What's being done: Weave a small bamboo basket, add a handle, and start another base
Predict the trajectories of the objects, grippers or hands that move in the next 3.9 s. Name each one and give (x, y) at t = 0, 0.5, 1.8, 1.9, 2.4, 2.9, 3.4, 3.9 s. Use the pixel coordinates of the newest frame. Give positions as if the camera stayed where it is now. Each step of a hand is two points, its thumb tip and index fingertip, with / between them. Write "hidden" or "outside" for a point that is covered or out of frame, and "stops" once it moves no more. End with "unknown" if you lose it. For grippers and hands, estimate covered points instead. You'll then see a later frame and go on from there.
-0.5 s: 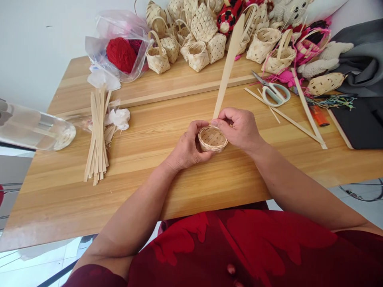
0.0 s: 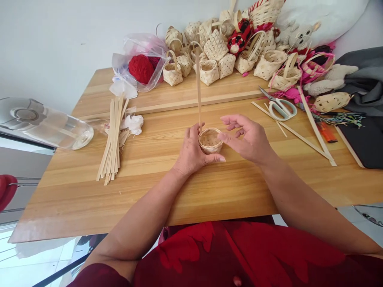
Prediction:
small round woven bamboo basket: (211, 141) (223, 142) stops
flat bamboo handle strip: (199, 89) (221, 110) (263, 113) (261, 114) (251, 112) (252, 111) (251, 108) (258, 117)
left hand: (226, 163)/(204, 124) (224, 162)/(209, 124) (225, 165)/(218, 125) (227, 168)/(216, 124) (226, 166)/(214, 122) stops
right hand: (217, 137)/(221, 120) (228, 129)/(230, 114) (263, 116)/(278, 88) (262, 115)/(275, 89) (239, 115)/(236, 111) (236, 118)/(233, 115) (235, 119)/(231, 117) (232, 119)/(230, 118)

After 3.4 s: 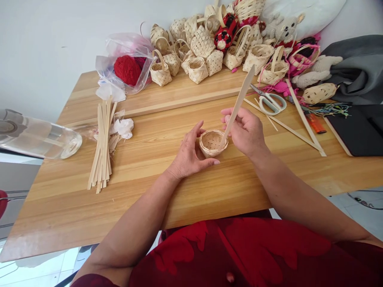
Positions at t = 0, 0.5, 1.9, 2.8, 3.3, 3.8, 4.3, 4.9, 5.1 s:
flat bamboo handle strip: (239, 104) (247, 113) (231, 121) (232, 115) (220, 113) (220, 129) (224, 131) stops
left hand: (220, 165)/(204, 120) (221, 166)/(204, 120) (219, 162)/(210, 130) (218, 161)/(209, 134) stops
right hand: (224, 116)/(221, 114) (222, 117)/(220, 116) (220, 122)/(219, 119) (248, 99)/(254, 53) (223, 109)/(216, 106) (219, 120)/(212, 118) (215, 126)/(214, 124) stops

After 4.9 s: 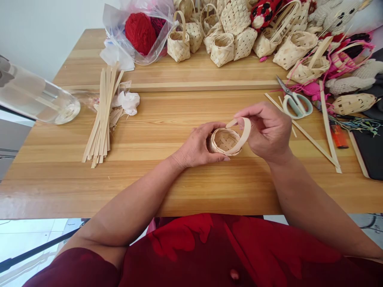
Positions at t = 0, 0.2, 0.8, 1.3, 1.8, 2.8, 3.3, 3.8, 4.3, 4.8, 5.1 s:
flat bamboo handle strip: (247, 127) (247, 126) (247, 126) (246, 124) (242, 123) (239, 125) (238, 125) stops
left hand: (229, 161)/(227, 127) (230, 160)/(228, 128) (229, 160)/(228, 128) (229, 160)/(228, 126) (230, 160)/(226, 127) (227, 157)/(227, 131) (228, 157)/(226, 132) (230, 159)/(225, 131) (230, 158)/(225, 131) (228, 155)/(235, 130) (226, 153)/(238, 133)
right hand: (238, 119)/(235, 118) (238, 117)/(235, 117) (237, 120)/(235, 118) (237, 118)/(235, 117) (235, 120)/(235, 122) stops

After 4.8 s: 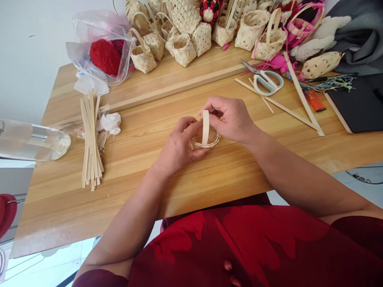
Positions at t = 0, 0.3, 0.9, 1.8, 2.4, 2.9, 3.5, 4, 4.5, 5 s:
flat bamboo handle strip: (206, 117) (205, 116) (208, 119) (209, 120) (211, 124) (210, 125) (209, 124) (212, 115) (210, 118) (209, 118)
left hand: (209, 147)/(207, 123) (207, 145)/(210, 125) (206, 143)/(210, 123) (205, 145)/(211, 125) (206, 144)/(210, 129) (205, 142)/(209, 135) (207, 144)/(209, 130) (210, 150)/(200, 117) (210, 151)/(202, 121) (211, 151)/(202, 120)

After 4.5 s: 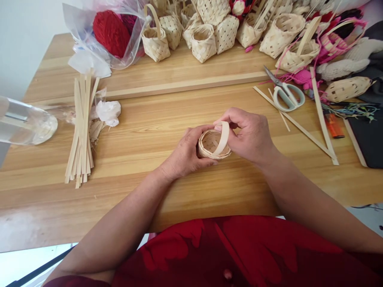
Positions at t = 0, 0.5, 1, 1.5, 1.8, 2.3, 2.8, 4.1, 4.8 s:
small round woven bamboo basket: (215, 144) (214, 145) (214, 145) (215, 144) (215, 144) (212, 144) (209, 141) (201, 149) (201, 150)
flat bamboo handle strip: (226, 128) (224, 129) (226, 128) (227, 127) (226, 126) (227, 142) (231, 156) (239, 164) (237, 163)
left hand: (218, 163)/(215, 129) (219, 163)/(215, 128) (216, 162)/(215, 129) (219, 163)/(216, 130) (219, 163)/(214, 129) (219, 157)/(212, 127) (216, 155)/(209, 123) (214, 172)/(213, 131) (216, 160)/(209, 138)
right hand: (221, 126)/(218, 129) (221, 129)/(220, 131) (220, 130)/(223, 133) (219, 130)/(221, 135) (217, 130)/(222, 134) (218, 129)/(212, 134) (217, 132)/(208, 135) (209, 148)/(204, 143) (210, 148)/(203, 146)

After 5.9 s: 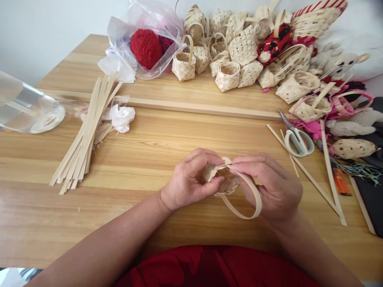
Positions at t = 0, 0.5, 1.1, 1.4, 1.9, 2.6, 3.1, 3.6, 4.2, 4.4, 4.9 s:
flat bamboo handle strip: (257, 210) (252, 213) (252, 214) (252, 214) (254, 213) (251, 213) (250, 214) (248, 213) (245, 213) stops
right hand: (236, 170)/(229, 168) (238, 172)/(230, 172) (237, 173)/(230, 176) (236, 174)/(232, 177) (237, 174)/(231, 176) (234, 173)/(229, 175) (233, 171)/(229, 173) (236, 174)/(227, 172) stops

